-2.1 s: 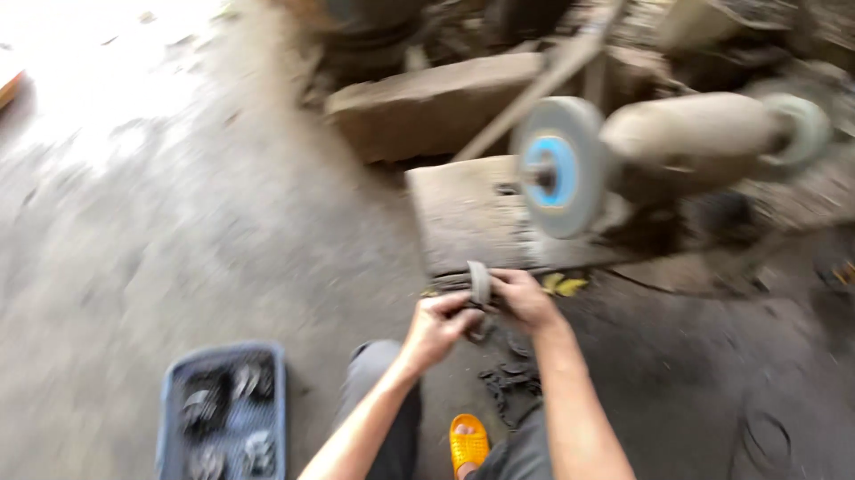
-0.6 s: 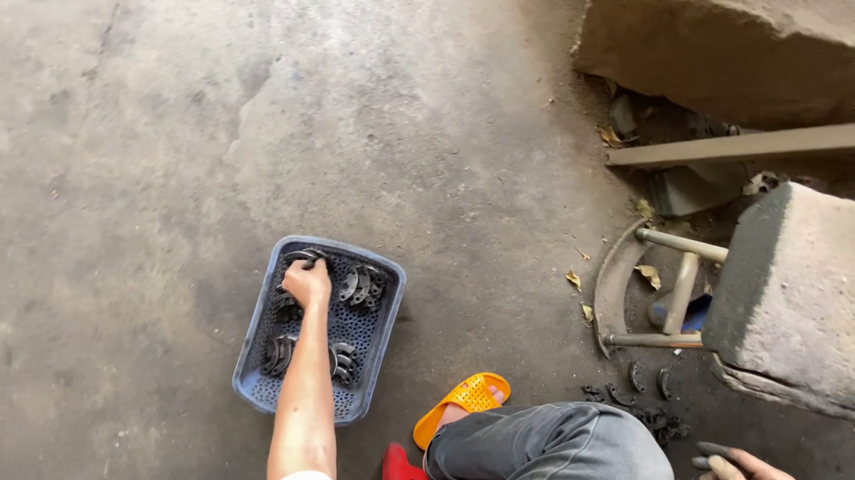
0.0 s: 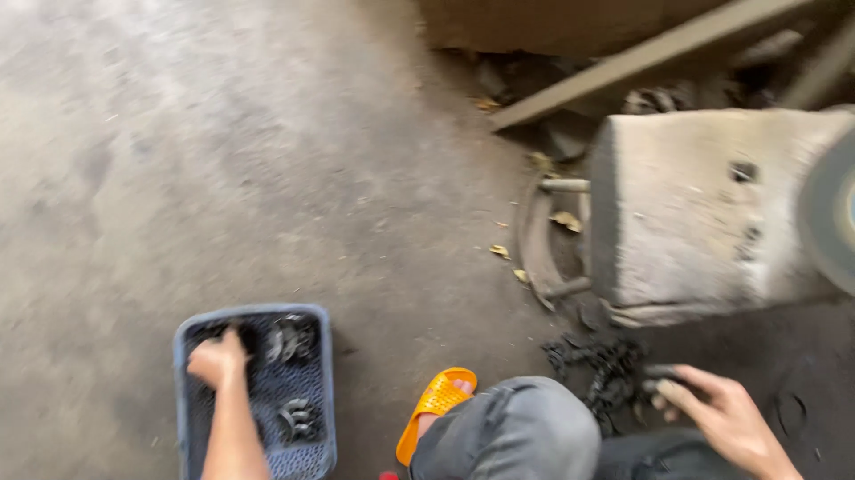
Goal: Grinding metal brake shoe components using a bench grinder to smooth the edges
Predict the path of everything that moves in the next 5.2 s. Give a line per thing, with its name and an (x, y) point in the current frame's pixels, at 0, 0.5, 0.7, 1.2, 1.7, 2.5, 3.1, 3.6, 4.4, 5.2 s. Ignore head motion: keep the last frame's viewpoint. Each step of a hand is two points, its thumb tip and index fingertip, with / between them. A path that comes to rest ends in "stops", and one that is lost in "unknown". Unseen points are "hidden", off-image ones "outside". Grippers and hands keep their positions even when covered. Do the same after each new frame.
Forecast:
curved metal brake shoe: hidden hidden hidden hidden hidden hidden (666, 302) (755, 294) (731, 267) (733, 264)
left hand: (230, 326)/(224, 351) (339, 312)/(332, 312) (538, 343)/(547, 341) (691, 364)/(679, 345) (655, 354)/(641, 333) (663, 355)/(647, 330) (714, 347)/(716, 318) (718, 312)/(719, 306) (729, 263)/(735, 258) (727, 279)/(733, 275)
right hand: (670, 390)/(653, 379) (773, 384)/(758, 376) (674, 372)/(664, 370) (597, 378)/(595, 383) (590, 352)/(596, 357) (573, 366)/(570, 358) (663, 319)/(658, 301) (756, 309)/(754, 293) (743, 262)/(742, 255) (748, 260)/(751, 258)

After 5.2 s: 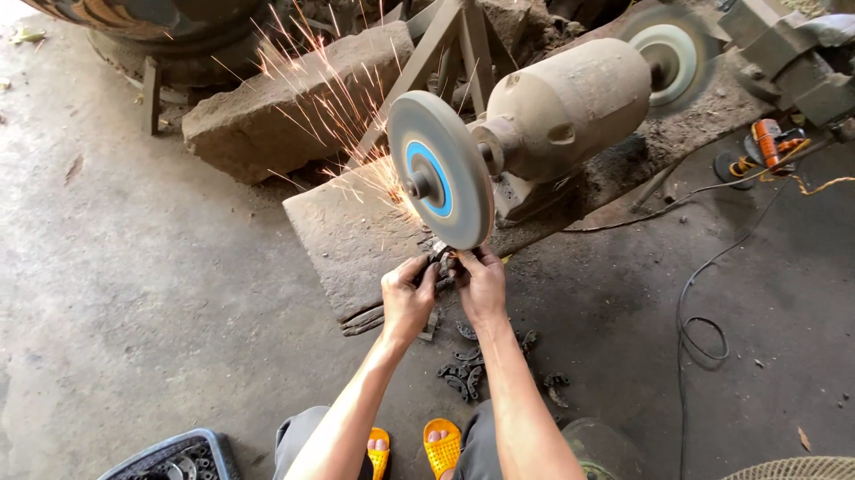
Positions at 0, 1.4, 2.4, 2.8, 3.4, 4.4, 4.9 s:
curved metal brake shoe: (442, 251) (432, 248) (439, 250) (429, 249) (422, 245) (411, 242) (423, 242)
left hand: (434, 265)/(436, 260) (418, 274)/(421, 264) (432, 274)/(437, 270) (422, 274)/(426, 267) (407, 272)/(410, 260) (400, 269)/(402, 260) (413, 267)/(415, 259)
right hand: (459, 242)/(463, 239) (443, 250)/(446, 245) (452, 248)/(453, 244) (441, 245)/(443, 243) (432, 247)/(432, 242) (424, 243)/(422, 240) (438, 240)/(436, 238)

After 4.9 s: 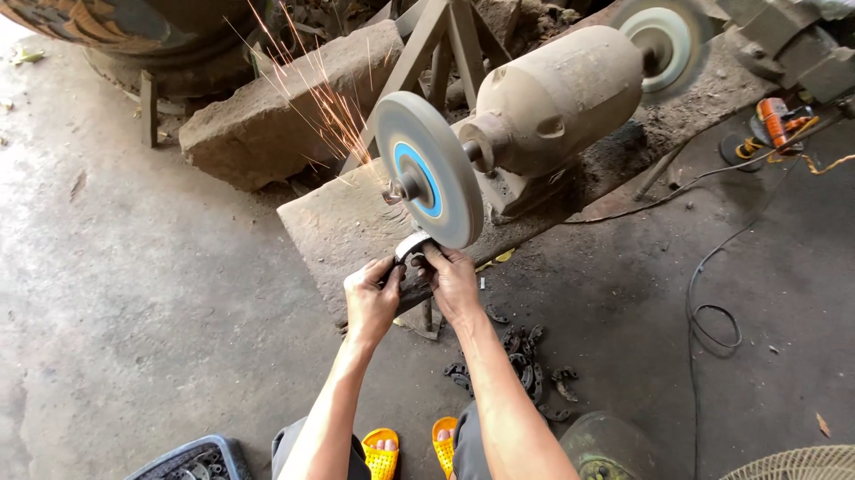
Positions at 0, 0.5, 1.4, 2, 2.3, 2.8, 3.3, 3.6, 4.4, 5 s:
left hand: (402, 270)/(404, 261) (397, 266)/(399, 259) (388, 269)/(390, 260) (392, 268)/(393, 261) (393, 266)/(396, 260) (378, 276)/(382, 265) (397, 269)/(399, 260) (395, 266)/(398, 259) (397, 272)/(399, 264) (398, 263)/(400, 256)
right hand: (427, 241)/(425, 239) (424, 241)/(421, 238) (418, 250)/(415, 247) (415, 241)/(413, 241) (418, 240)/(415, 240) (406, 250)/(404, 248) (421, 244)/(418, 244) (419, 241)/(416, 242) (422, 249)/(420, 248) (426, 245)/(421, 247)

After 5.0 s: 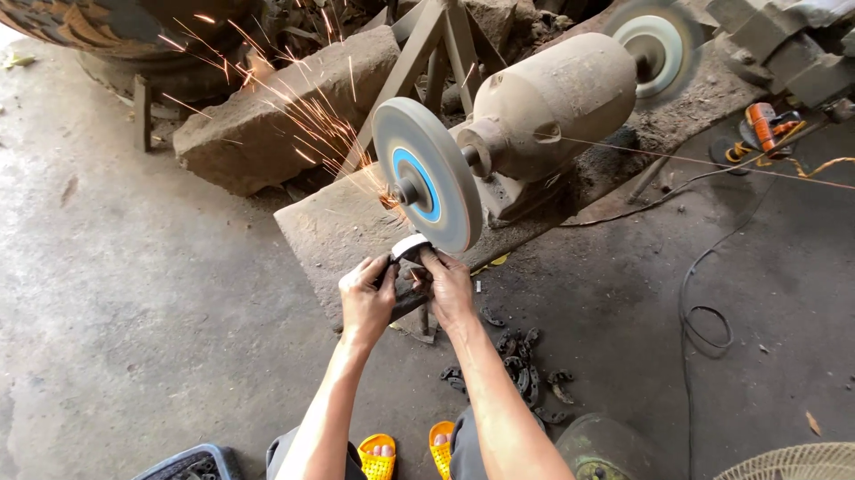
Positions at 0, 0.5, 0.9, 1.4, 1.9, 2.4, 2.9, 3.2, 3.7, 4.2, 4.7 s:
curved metal brake shoe: (409, 245) (407, 252) (428, 256) (437, 254) (438, 259) (423, 252) (444, 259) (445, 254) (428, 251) (443, 259) (438, 261)
left hand: (396, 266)/(398, 259) (392, 275)/(393, 266) (419, 278)/(423, 272) (429, 271)/(434, 262) (433, 266)/(436, 259) (409, 275)/(409, 267) (433, 262)/(437, 256) (436, 261)/(441, 253) (422, 273)/(424, 266) (437, 262)/(441, 256) (434, 277)/(437, 270)
right hand: (423, 248)/(418, 250) (420, 255)/(419, 252) (442, 246)/(442, 246) (455, 238)/(453, 241) (458, 238)/(457, 241) (434, 255)/(436, 254) (462, 239)/(465, 238) (463, 237)/(464, 235) (445, 244)/(447, 241) (464, 236)/(465, 232) (451, 241)/(447, 243)

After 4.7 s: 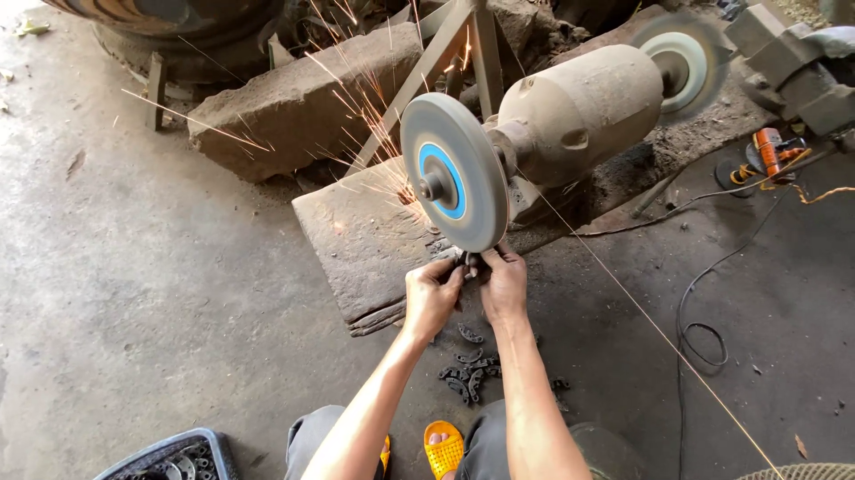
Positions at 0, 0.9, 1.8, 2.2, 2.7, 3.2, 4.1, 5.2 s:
curved metal brake shoe: (466, 257) (461, 251) (439, 246) (434, 240) (430, 236) (433, 238) (426, 238) (434, 236)
left hand: (460, 273)/(464, 266) (455, 276)/(463, 276) (422, 270)/(425, 265) (424, 264)/(424, 261) (417, 256)/(418, 253) stops
right hand: (480, 238)/(477, 240) (470, 245)/(471, 246) (449, 249)/(446, 245) (446, 239)/(441, 241) stops

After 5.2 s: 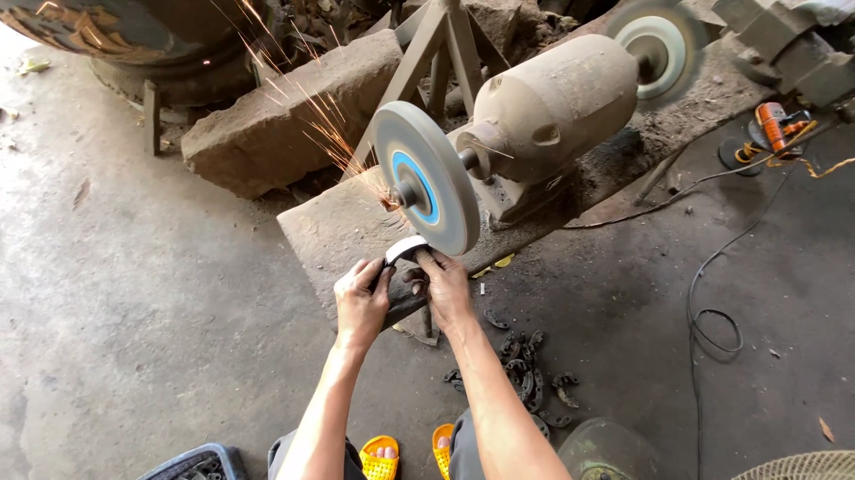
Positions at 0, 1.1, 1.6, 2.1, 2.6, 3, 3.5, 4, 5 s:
curved metal brake shoe: (405, 247) (395, 248) (396, 250) (428, 254) (420, 255) (422, 256) (444, 256) (423, 261) (404, 255)
left hand: (391, 269)/(392, 263) (382, 271)/(383, 265) (378, 270)/(378, 262) (419, 276)/(422, 271) (411, 281)/(413, 272) (408, 279)/(409, 270) (442, 269)/(444, 263) (422, 291)/(427, 285) (385, 284)/(390, 274)
right hand: (416, 250)/(414, 251) (409, 251)/(405, 253) (408, 256)/(406, 253) (444, 246)/(443, 241) (435, 250)/(434, 248) (440, 255)/(439, 251) (465, 235)/(462, 239) (435, 252)/(432, 255) (415, 259)/(410, 256)

